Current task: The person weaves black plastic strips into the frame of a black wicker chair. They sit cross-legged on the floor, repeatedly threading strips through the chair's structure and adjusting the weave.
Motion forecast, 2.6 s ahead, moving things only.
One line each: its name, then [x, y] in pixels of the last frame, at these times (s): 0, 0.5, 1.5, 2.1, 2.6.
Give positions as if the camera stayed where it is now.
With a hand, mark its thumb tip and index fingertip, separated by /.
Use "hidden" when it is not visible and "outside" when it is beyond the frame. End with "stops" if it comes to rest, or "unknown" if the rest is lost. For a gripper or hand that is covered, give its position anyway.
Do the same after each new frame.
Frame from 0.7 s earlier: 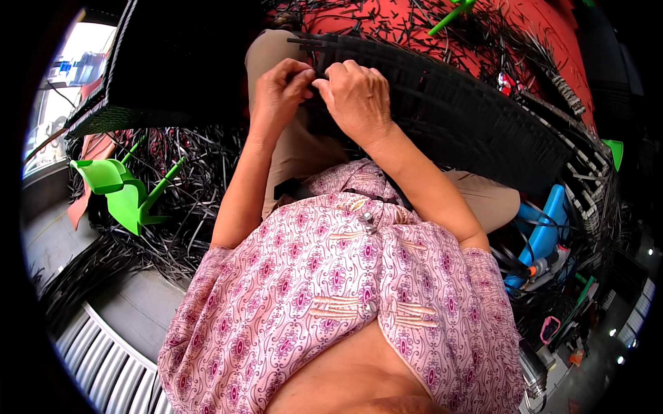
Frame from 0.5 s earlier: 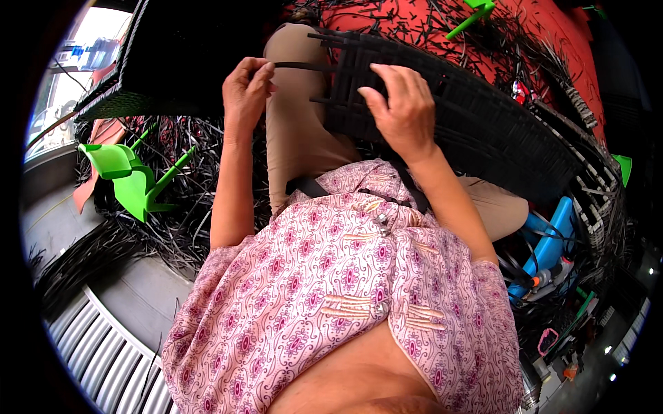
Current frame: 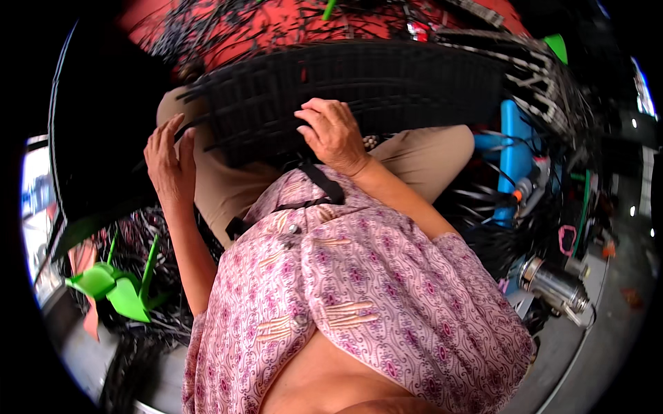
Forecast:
black wicker chair frame: [347, 91] [350, 90] [347, 7] [361, 12] [312, 21]
black plastic weaving strip: [191, 124] [159, 151] hidden hidden hidden
left hand: [187, 129]/[178, 117] [216, 98]/[205, 94] outside [257, 3]/[256, 22] [212, 21]/[219, 26]
right hand: [304, 130]/[302, 114] [406, 121]/[421, 110] outside outside outside

